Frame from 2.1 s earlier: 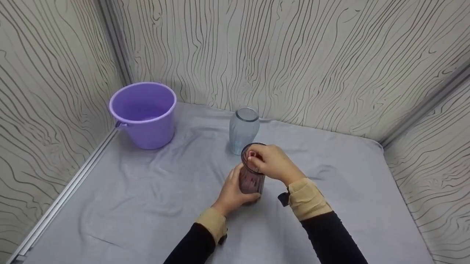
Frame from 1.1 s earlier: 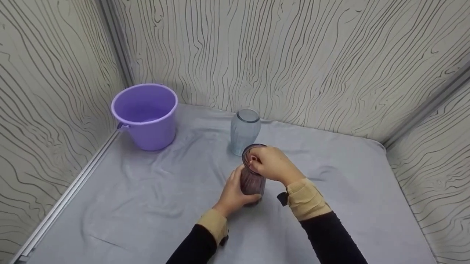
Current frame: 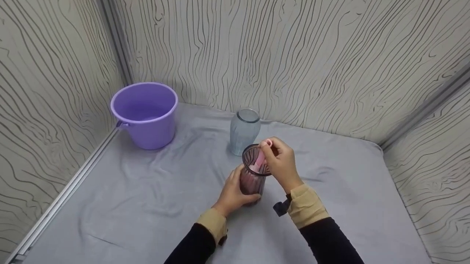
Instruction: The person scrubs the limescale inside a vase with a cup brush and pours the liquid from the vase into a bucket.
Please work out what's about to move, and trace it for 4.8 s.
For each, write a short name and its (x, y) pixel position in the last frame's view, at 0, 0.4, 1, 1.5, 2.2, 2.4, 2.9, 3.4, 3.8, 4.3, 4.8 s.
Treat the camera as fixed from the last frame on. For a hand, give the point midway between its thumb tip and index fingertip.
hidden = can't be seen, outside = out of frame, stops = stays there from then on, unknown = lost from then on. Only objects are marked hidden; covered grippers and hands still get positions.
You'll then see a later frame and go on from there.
pink cup brush with white sponge head: (258, 164) (264, 160) (267, 158) (273, 155) (280, 155) (281, 155) (283, 157) (281, 160) (283, 159) (286, 157) (297, 153)
right hand: (268, 152) (278, 146) (288, 143) (299, 140) (307, 148) (305, 152) (303, 160) (313, 156) (318, 147) (324, 144) (336, 145)

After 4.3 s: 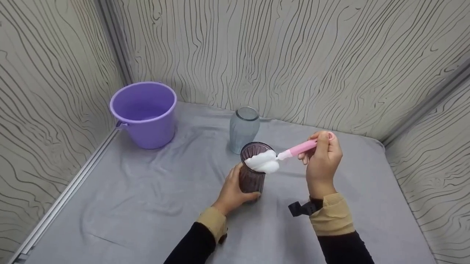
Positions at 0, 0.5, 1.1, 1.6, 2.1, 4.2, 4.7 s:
pink cup brush with white sponge head: (285, 155) (296, 150) (306, 149) (316, 157) (326, 170) (323, 176) (324, 177)
right hand: (323, 141) (335, 142) (345, 151) (349, 166) (356, 185) (345, 196) (353, 204)

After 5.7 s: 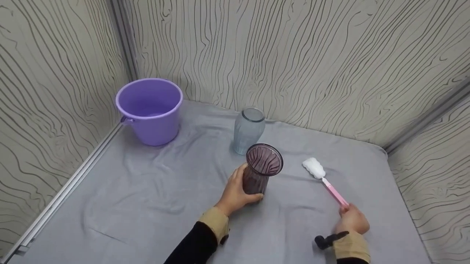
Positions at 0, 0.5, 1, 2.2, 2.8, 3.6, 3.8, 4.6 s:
purple ribbed glass vase: (258, 175) (259, 175) (258, 175) (258, 175) (258, 175) (258, 174) (259, 174) (244, 162)
left hand: (262, 185) (262, 185) (262, 185) (261, 185) (262, 184) (262, 183) (261, 183) (250, 174)
right hand: (354, 209) (350, 208) (332, 203) (271, 194) (259, 193) (258, 192) (258, 191) (246, 184)

